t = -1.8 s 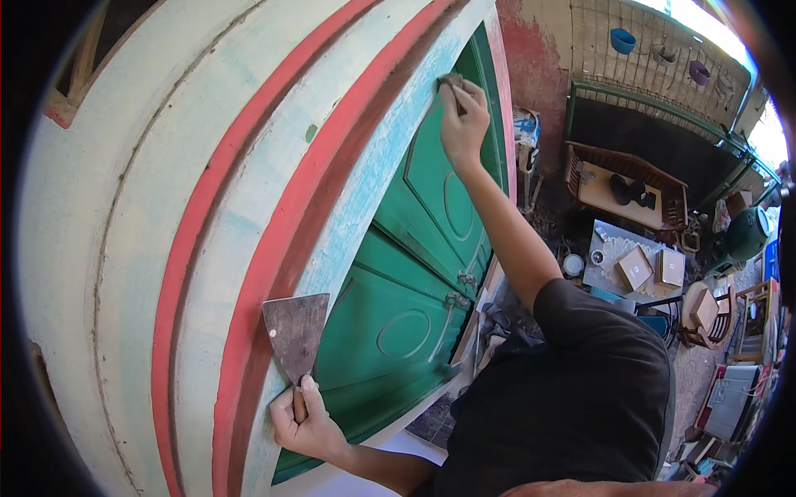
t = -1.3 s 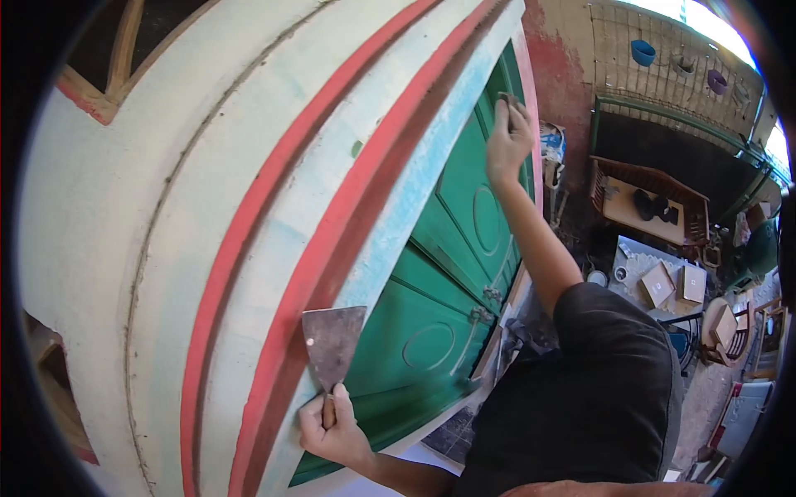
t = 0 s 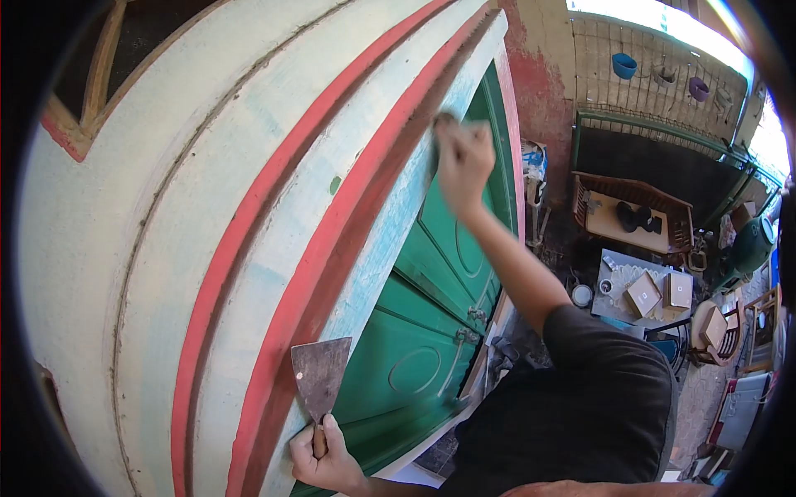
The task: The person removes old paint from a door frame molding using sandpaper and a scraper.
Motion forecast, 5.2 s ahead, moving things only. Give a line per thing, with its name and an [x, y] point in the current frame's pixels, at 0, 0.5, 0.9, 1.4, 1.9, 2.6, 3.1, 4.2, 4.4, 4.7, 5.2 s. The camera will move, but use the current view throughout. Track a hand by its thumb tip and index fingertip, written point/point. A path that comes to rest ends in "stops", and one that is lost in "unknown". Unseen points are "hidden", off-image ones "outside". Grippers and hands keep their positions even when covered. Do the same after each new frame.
metal scraper with wooden handle: [320, 386] [321, 386] [327, 382] [383, 403] [410, 414] [325, 415] [241, 386] [254, 372] [244, 374] stops
folded piece of sandpaper: [444, 127] [439, 132] [447, 100] [457, 99] [436, 309] [440, 221] [398, 83] [379, 109] [405, 67] [395, 81] [420, 55]
left hand: [326, 414]/[320, 429] [328, 418]/[321, 429] [330, 415]/[323, 428] [376, 433]/[371, 440] [419, 440]/[421, 441] [334, 444]/[316, 456] [271, 417]/[256, 430] [272, 411]/[257, 422] [272, 409]/[257, 424] [272, 403]/[257, 421] [270, 402]/[256, 420]
right hand: [442, 131]/[440, 131] [433, 137]/[433, 141] [436, 108]/[439, 111] [446, 109]/[445, 108] [436, 308]/[433, 313] [443, 232]/[437, 222] [391, 78]/[393, 84] [378, 102]/[382, 119] [410, 42]/[415, 61] [404, 44]/[413, 63] [425, 30]/[429, 49]

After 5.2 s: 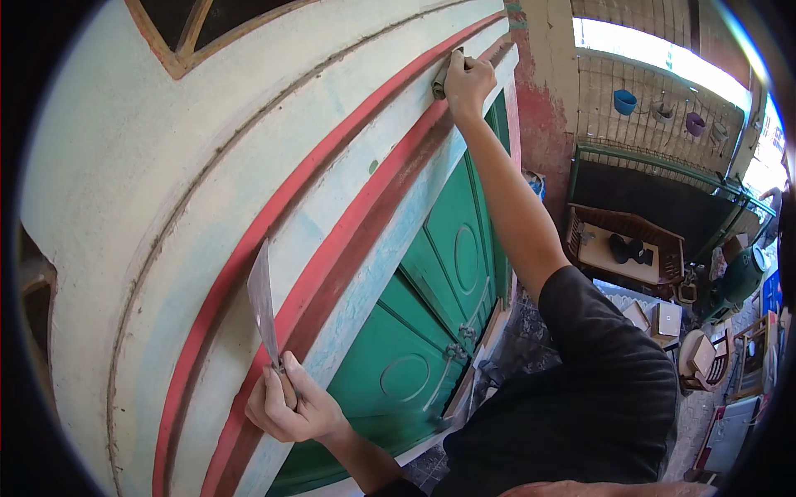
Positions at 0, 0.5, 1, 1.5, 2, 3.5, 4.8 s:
folded piece of sandpaper: [445, 77] [439, 90] [427, 109] [423, 102] [424, 84] [408, 116] [416, 109]
right hand: [452, 56]/[453, 72] [447, 67]/[446, 85] [430, 92]/[432, 109] [425, 82]/[426, 98] [433, 52]/[438, 70] [415, 90]/[416, 109] [429, 87]/[429, 104]

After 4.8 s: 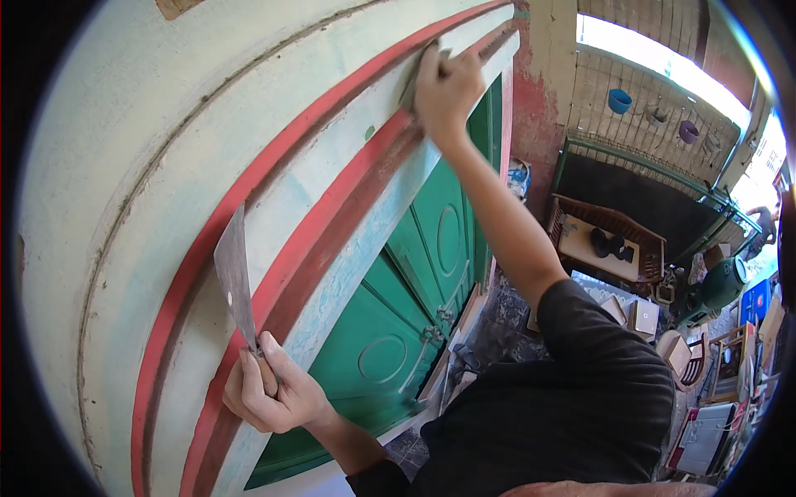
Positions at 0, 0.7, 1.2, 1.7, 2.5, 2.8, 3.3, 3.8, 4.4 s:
metal scraper with wooden handle: [238, 288] [241, 288] [238, 291] [246, 292] [256, 314] [269, 307] [273, 298] [268, 298] [265, 301]
folded piece of sandpaper: [418, 80] [401, 83] [395, 101] [405, 85] [418, 77] [394, 105] [411, 76] [386, 105] [387, 96]
left hand: [263, 334]/[245, 351] [262, 339]/[244, 357] [263, 336]/[245, 354] [265, 339]/[247, 358] [261, 358]/[236, 372] [265, 360]/[246, 372] [266, 354]/[246, 366] [266, 356]/[239, 364] [265, 354]/[238, 362]
right hand: [435, 58]/[432, 76] [420, 46]/[417, 64] [404, 85]/[405, 107] [423, 52]/[421, 73] [436, 54]/[435, 72] [402, 84]/[405, 104] [431, 41]/[431, 60] [400, 76]/[402, 101] [404, 58]/[404, 78]

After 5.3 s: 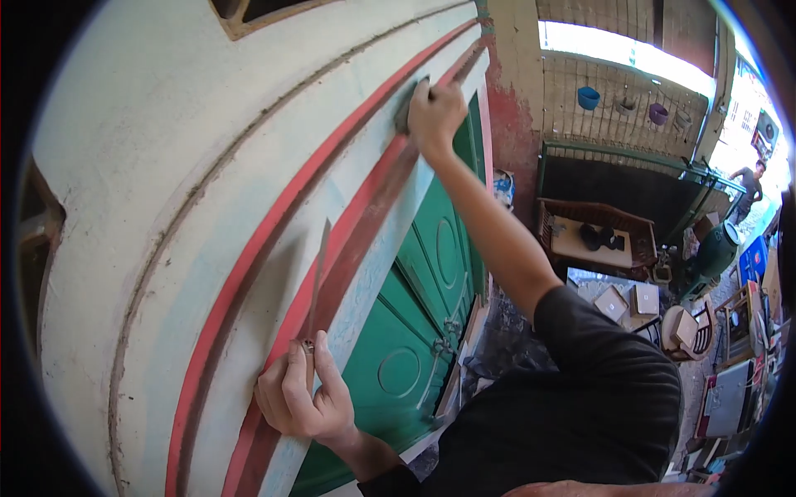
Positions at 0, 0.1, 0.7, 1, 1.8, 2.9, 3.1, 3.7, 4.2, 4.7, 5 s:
metal scraper with wooden handle: [317, 286] [315, 282] [316, 283] [318, 286] [317, 285] [316, 284] [314, 284] [315, 286] [303, 318] [280, 341] [279, 335]
folded piece of sandpaper: [409, 108] [390, 135] [403, 112] [430, 90] [386, 135] [360, 175] [391, 124] [365, 172] [369, 154] [402, 115] [383, 137]
left hand: [310, 339]/[295, 351] [314, 337]/[295, 347] [315, 333]/[294, 345] [313, 338]/[300, 351] [312, 338]/[296, 349] [316, 334]/[296, 346] [316, 335]/[295, 348] [317, 335]/[297, 346] [310, 367]/[292, 384] [291, 385]/[272, 399] [292, 383]/[271, 397]
right hand: [424, 83]/[424, 103] [400, 110]/[402, 129] [412, 85]/[416, 97] [441, 70]/[440, 82] [393, 115]/[389, 123] [365, 147]/[364, 167] [401, 91]/[397, 110] [376, 141]/[378, 160] [373, 140]/[372, 158] [416, 84]/[411, 101] [396, 101]/[393, 119]

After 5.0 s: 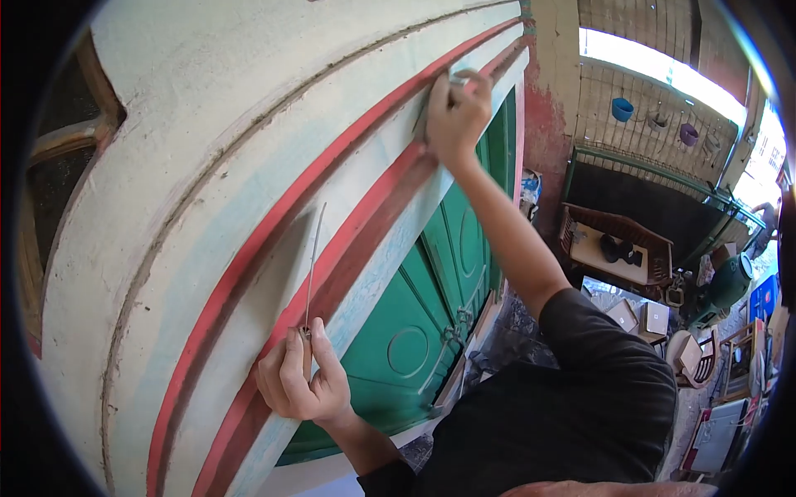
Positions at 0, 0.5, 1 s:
folded piece of sandpaper: [429, 109] [448, 91] [409, 130]
right hand: [444, 78]/[439, 95] [462, 68]/[457, 83] [418, 104]/[413, 122]

